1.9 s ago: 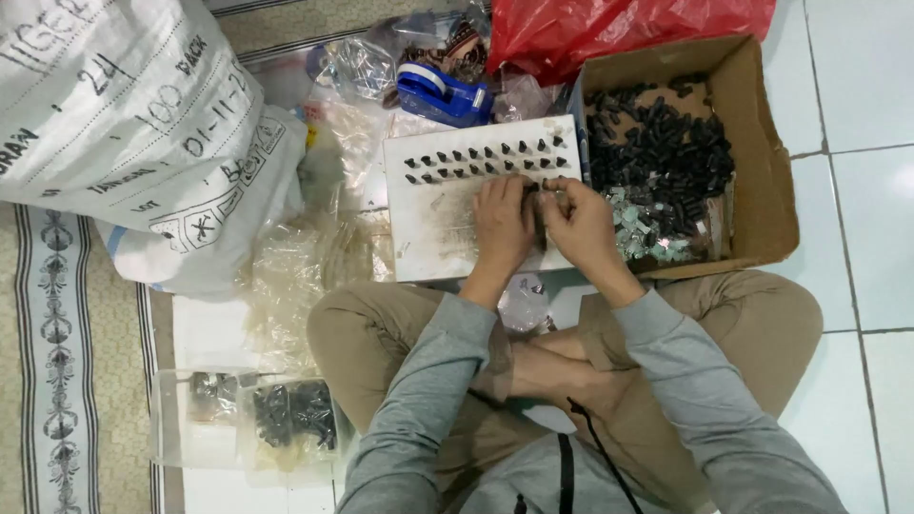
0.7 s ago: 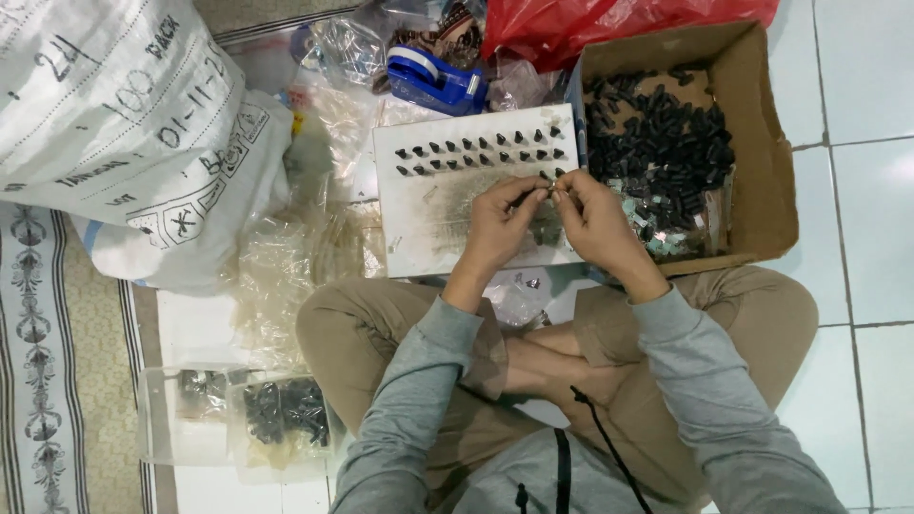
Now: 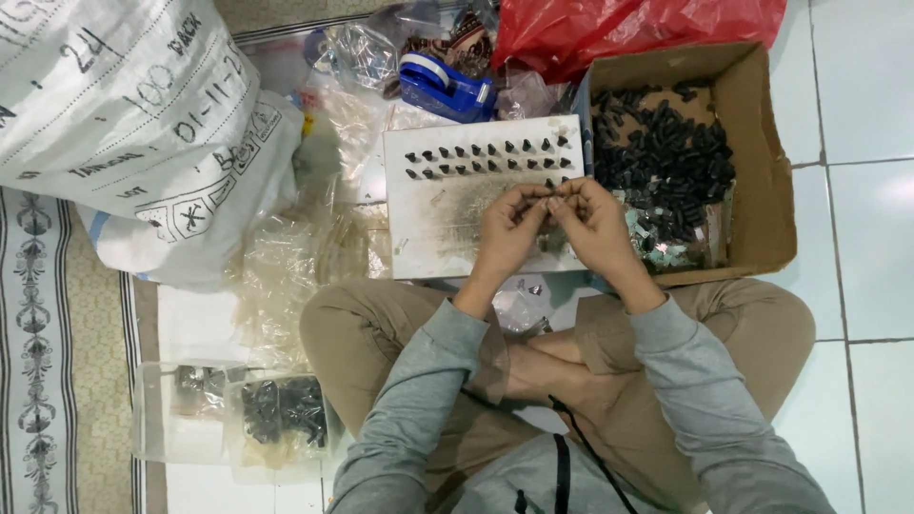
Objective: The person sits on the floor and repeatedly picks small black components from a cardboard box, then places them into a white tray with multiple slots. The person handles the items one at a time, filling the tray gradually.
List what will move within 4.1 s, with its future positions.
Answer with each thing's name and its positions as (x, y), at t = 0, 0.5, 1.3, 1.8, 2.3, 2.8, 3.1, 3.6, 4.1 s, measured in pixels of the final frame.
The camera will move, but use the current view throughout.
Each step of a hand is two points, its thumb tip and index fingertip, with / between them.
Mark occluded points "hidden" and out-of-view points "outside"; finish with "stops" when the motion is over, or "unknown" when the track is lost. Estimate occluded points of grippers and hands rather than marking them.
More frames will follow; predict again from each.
small black component: (551, 198) (538, 199) (528, 186) (529, 185) (528, 186) (536, 184) stops
small black component: hidden hidden hidden hidden hidden hidden (708, 164) (700, 164) (680, 160)
left hand: (543, 201)/(548, 190) (534, 209)/(538, 192) (529, 189)/(528, 178) (530, 192)/(527, 179) (533, 191)/(527, 178) (624, 214)/(640, 199) (626, 182)/(632, 179) (644, 172)/(640, 164) (665, 161)/(668, 152)
right hand: (555, 200)/(555, 194) (545, 204)/(544, 199) (538, 224)/(540, 210) (541, 225)/(539, 210) (541, 224)/(541, 211) (682, 177)/(681, 169) (712, 174)/(697, 166) (705, 169)/(689, 168) (698, 163)/(687, 165)

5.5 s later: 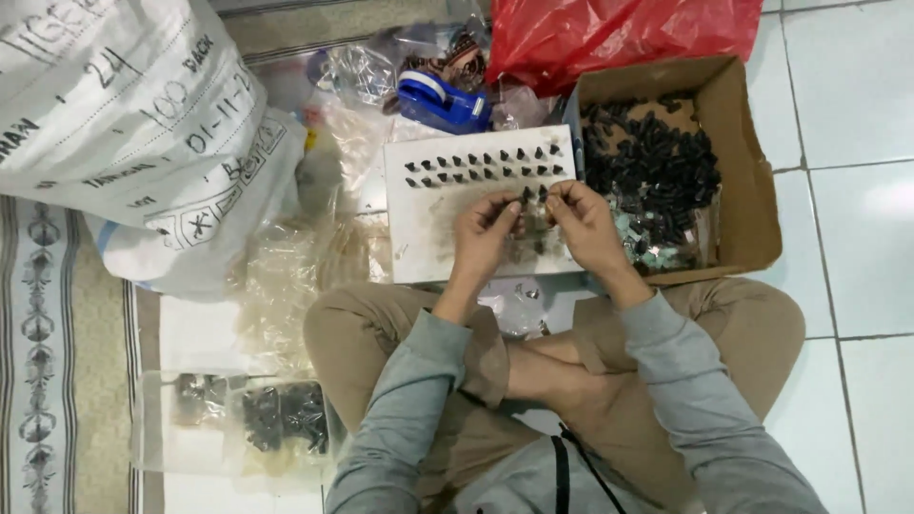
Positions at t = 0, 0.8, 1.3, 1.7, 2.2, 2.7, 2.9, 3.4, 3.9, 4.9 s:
small black component: (548, 197) (541, 213) (533, 211) (515, 192) (508, 189) stops
left hand: (515, 204)/(517, 198) (532, 212)/(536, 201) (518, 215)/(524, 204) (501, 230)/(489, 200) (495, 231)/(490, 197) (501, 230)/(494, 197) (501, 229)/(494, 196) (505, 229)/(497, 198) (506, 228)/(488, 195) (611, 175)/(609, 176)
right hand: (552, 198)/(548, 203) (548, 208)/(542, 216) (532, 214)/(533, 211) (510, 197)/(514, 190) (508, 197)/(512, 190) (507, 201)/(510, 192) (506, 199)/(512, 189) (508, 200)/(514, 190) (516, 198)/(522, 189) (640, 199)/(638, 182)

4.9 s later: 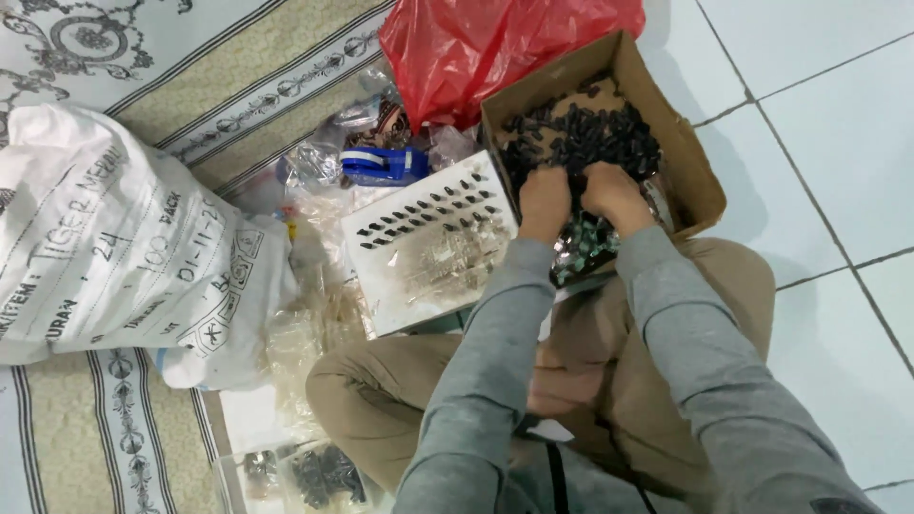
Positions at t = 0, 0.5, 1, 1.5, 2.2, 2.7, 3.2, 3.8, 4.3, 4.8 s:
small black component: hidden hidden hidden (586, 165) (593, 155) (589, 143) (482, 235) (472, 249) (482, 248) (465, 248)
left hand: (554, 183)/(554, 185) (552, 190)/(554, 177) (561, 190)/(564, 182) (583, 173)/(584, 161) (580, 164)/(581, 165) (469, 261)/(470, 254) (453, 258)/(455, 248) (453, 257)/(455, 246) (464, 259)/(466, 249) (440, 261)/(445, 249)
right hand: (589, 197)/(586, 180) (584, 183)/(588, 177) (593, 177)/(596, 174) (597, 160)/(598, 162) (599, 152)/(599, 154) (591, 141)/(588, 141) (479, 237)/(477, 238) (472, 251)/(468, 252) (478, 248)/(479, 247) (457, 256)/(461, 250)

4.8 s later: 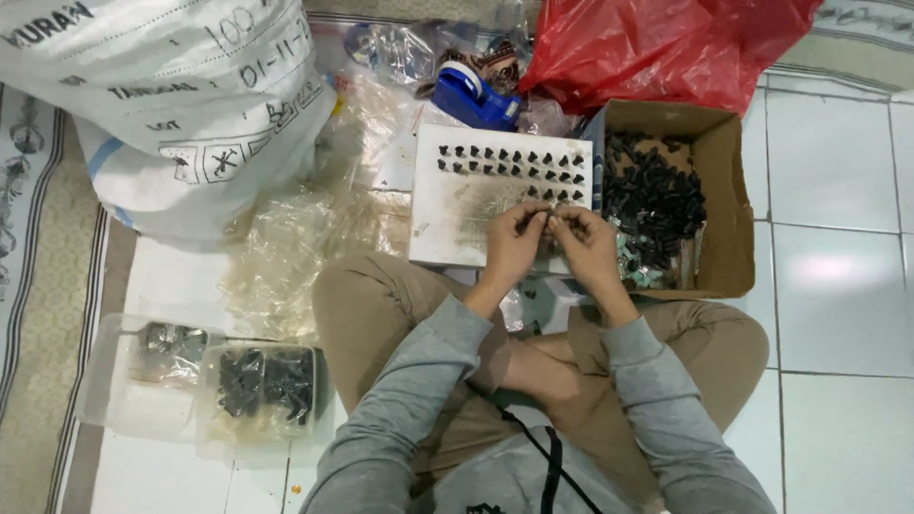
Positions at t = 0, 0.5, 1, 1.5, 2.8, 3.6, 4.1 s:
small black component: (550, 214) (517, 199) (519, 196) (515, 187) stops
left hand: (541, 212)/(548, 205) (507, 221)/(508, 195) (512, 205)/(508, 193) (505, 220)/(496, 190) (636, 202)/(634, 199) (637, 206)/(645, 202) (667, 216)/(673, 211)
right hand: (553, 217)/(554, 213) (519, 198)/(524, 194) (513, 200)/(520, 193) (537, 210)/(541, 200) (653, 229)/(654, 227) (676, 221)/(672, 226) (683, 217)/(677, 215)

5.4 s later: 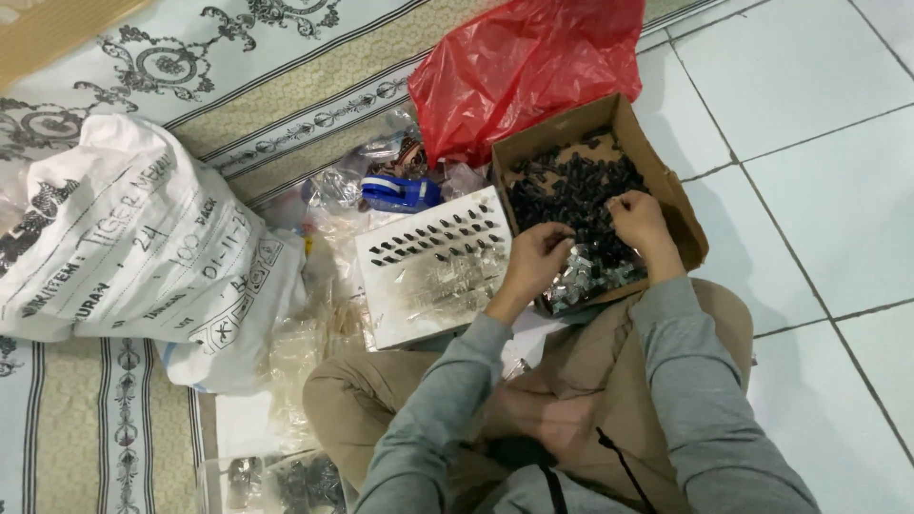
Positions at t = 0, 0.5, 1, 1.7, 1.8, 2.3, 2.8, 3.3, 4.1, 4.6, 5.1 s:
small black component: (617, 204) (560, 219) (499, 255) (490, 267) (493, 268) (496, 264) (468, 257) (443, 257) (435, 262) stops
left hand: (572, 244)/(575, 233) (451, 266)/(461, 264) (465, 269)/(467, 260) (470, 271)/(468, 261) (473, 273)/(473, 264) (473, 271)/(473, 262) (410, 290)/(409, 269) (418, 290)/(417, 266) (414, 294)/(409, 270) (455, 282)/(453, 307) (576, 247)/(575, 235)
right hand: (615, 200)/(615, 203) (549, 220)/(543, 226) (491, 253)/(489, 259) (481, 264)/(477, 269) (483, 266)/(477, 272) (488, 265)/(490, 260) (446, 272)/(450, 268) (426, 268)/(432, 261) (427, 274)/(429, 265) (634, 229)/(639, 221) (598, 229)/(600, 219)

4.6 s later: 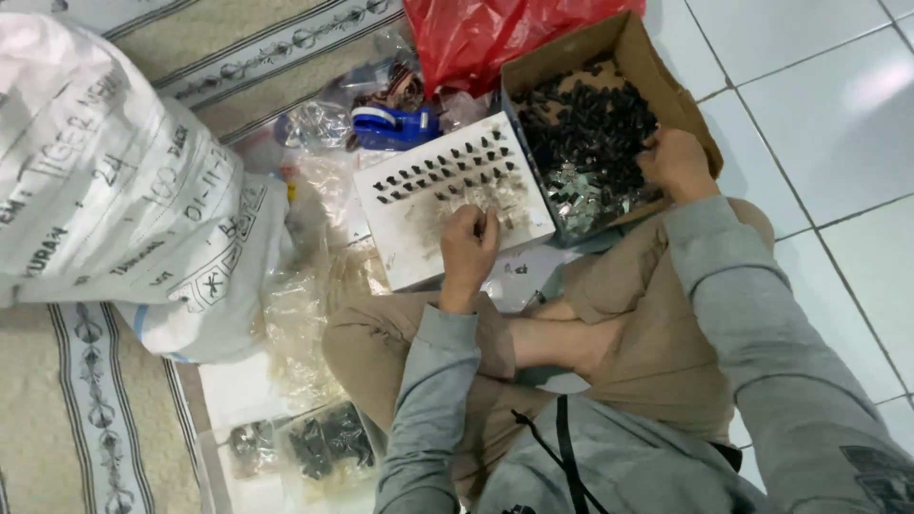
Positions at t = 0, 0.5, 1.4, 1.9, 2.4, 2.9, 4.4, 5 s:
small black component: hidden hidden hidden (606, 145) (622, 137) (590, 157) (589, 153) (569, 156)
left hand: (487, 208)/(485, 234) (594, 174)/(593, 161) (597, 165)/(597, 163) (603, 146)/(597, 147) (572, 134)/(573, 145) (567, 155)/(572, 160) (571, 161)/(568, 166) (570, 183)/(568, 169)
right hand: (644, 156)/(647, 149) (608, 158)/(607, 150) (627, 143)/(623, 143) (613, 138)/(617, 146) (623, 135)/(628, 135) (599, 163)/(587, 163) (595, 153)/(587, 155) (589, 157)/(580, 165)

